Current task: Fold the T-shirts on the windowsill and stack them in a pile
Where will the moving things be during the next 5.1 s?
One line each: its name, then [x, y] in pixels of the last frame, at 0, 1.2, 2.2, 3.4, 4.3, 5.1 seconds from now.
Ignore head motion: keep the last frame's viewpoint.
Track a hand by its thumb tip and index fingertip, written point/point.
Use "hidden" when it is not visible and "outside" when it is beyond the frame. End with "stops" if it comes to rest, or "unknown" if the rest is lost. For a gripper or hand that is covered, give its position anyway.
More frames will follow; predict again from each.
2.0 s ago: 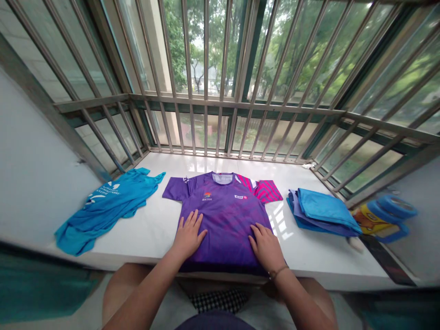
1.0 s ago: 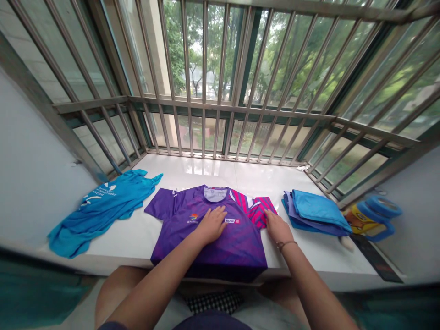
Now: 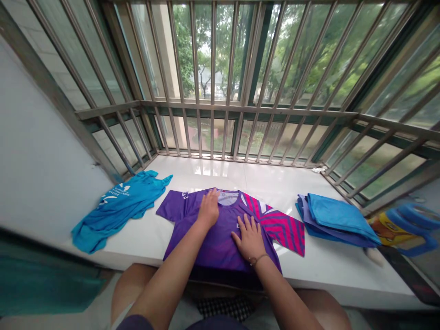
left hand: [213, 203]/[217, 192] [229, 204]/[231, 196] [227, 204]/[229, 197] [239, 196]/[234, 197] [249, 208]/[251, 202] [168, 209]/[166, 213]
right hand: [231, 232]/[236, 216] [276, 215]/[274, 209] [281, 206]/[286, 209] [265, 232]/[266, 234] [272, 230]/[271, 235] [229, 246]/[225, 239]

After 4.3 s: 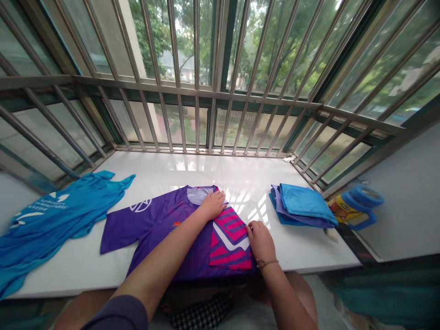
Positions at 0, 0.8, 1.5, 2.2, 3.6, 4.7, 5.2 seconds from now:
purple T-shirt with pink striped sleeve: [195, 232] [199, 239] [201, 239] [201, 240] [199, 244] [202, 239] [202, 237]
left hand: [226, 205]/[228, 198] [127, 219]/[125, 224] [148, 259]/[157, 244] [134, 250]/[146, 248] [132, 257]/[145, 252] [186, 216]/[190, 204] [185, 201]/[185, 191]
right hand: [248, 226]/[248, 230] [203, 252]/[199, 245] [200, 253]/[197, 252] [188, 259]/[186, 259] [175, 286]/[174, 279] [186, 258]/[185, 241] [185, 258]/[185, 240]

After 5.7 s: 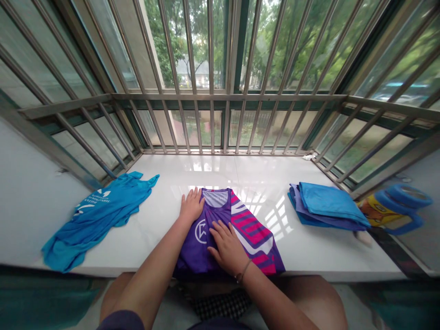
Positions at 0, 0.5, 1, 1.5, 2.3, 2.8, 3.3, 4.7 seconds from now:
left hand: [203, 198]/[202, 189] [203, 199]/[207, 193] [199, 193]/[201, 193] [207, 203]/[212, 199] [227, 195]/[232, 190] [227, 195]/[232, 189] [228, 196]/[232, 189] [195, 204]/[202, 196]
right hand: [210, 246]/[209, 229] [232, 225]/[235, 211] [231, 225]/[235, 211] [228, 209]/[231, 197] [233, 194]/[234, 195] [230, 199]/[231, 193] [227, 202]/[228, 193] [202, 204]/[199, 191]

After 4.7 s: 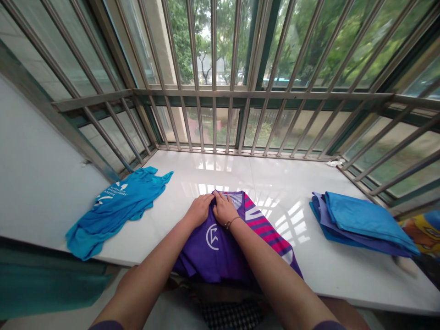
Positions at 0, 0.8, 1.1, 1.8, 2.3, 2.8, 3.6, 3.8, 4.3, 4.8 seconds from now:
left hand: [208, 205]/[215, 197] [203, 199]/[206, 191] [188, 244]/[191, 239] [190, 254]/[194, 253] [185, 247]/[190, 246] [179, 229]/[184, 224] [190, 224]/[195, 209] [210, 224]/[212, 207] [221, 237]/[219, 215] [220, 235]/[220, 215]
right hand: [215, 206]/[212, 193] [214, 207]/[212, 193] [216, 201]/[213, 189] [216, 196]/[213, 185] [216, 197]/[213, 185] [216, 197]/[213, 186] [216, 196]/[213, 186] [216, 196]/[213, 186] [225, 196]/[223, 189] [246, 260]/[245, 252]

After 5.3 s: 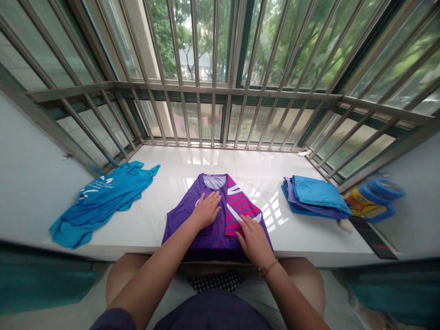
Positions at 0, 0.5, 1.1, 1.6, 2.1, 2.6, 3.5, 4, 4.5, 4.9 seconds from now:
left hand: [218, 207]/[222, 196] [228, 198]/[228, 189] [202, 173]/[199, 175] [201, 173]/[200, 174] [199, 174]/[198, 175] [192, 219]/[192, 221] [194, 223]/[196, 225] [201, 202]/[199, 193] [187, 195]/[187, 193] [188, 190]/[185, 189]
right hand: [238, 232]/[236, 222] [241, 230]/[241, 216] [230, 174]/[232, 174] [230, 172]/[229, 173] [237, 177]/[237, 177] [235, 224]/[233, 226] [250, 197]/[246, 195] [231, 203]/[232, 192] [245, 195]/[244, 194] [245, 189]/[244, 190]

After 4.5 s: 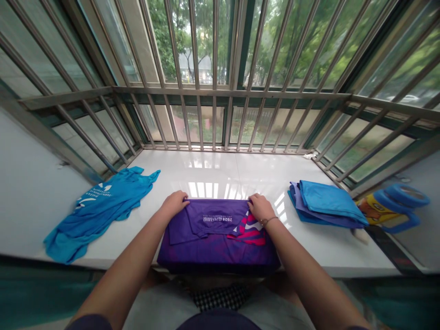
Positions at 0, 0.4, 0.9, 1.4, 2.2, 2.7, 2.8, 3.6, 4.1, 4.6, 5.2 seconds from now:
left hand: [187, 202]/[188, 200] [189, 197]/[185, 196] [183, 190]/[181, 192] [176, 230]/[177, 230] [173, 233]/[174, 232] [174, 233]/[175, 233] [174, 233]/[175, 233] [174, 210]/[170, 210] [175, 204]/[171, 206] [172, 202]/[167, 201] [178, 229]/[179, 226]
right hand: [249, 202]/[248, 200] [248, 195]/[248, 196] [254, 191]/[252, 192] [255, 234]/[251, 234] [267, 229]/[266, 229] [253, 230]/[253, 227] [256, 229]/[254, 228] [257, 231]/[256, 231] [263, 210]/[265, 212] [264, 214]/[264, 216] [253, 230]/[252, 231]

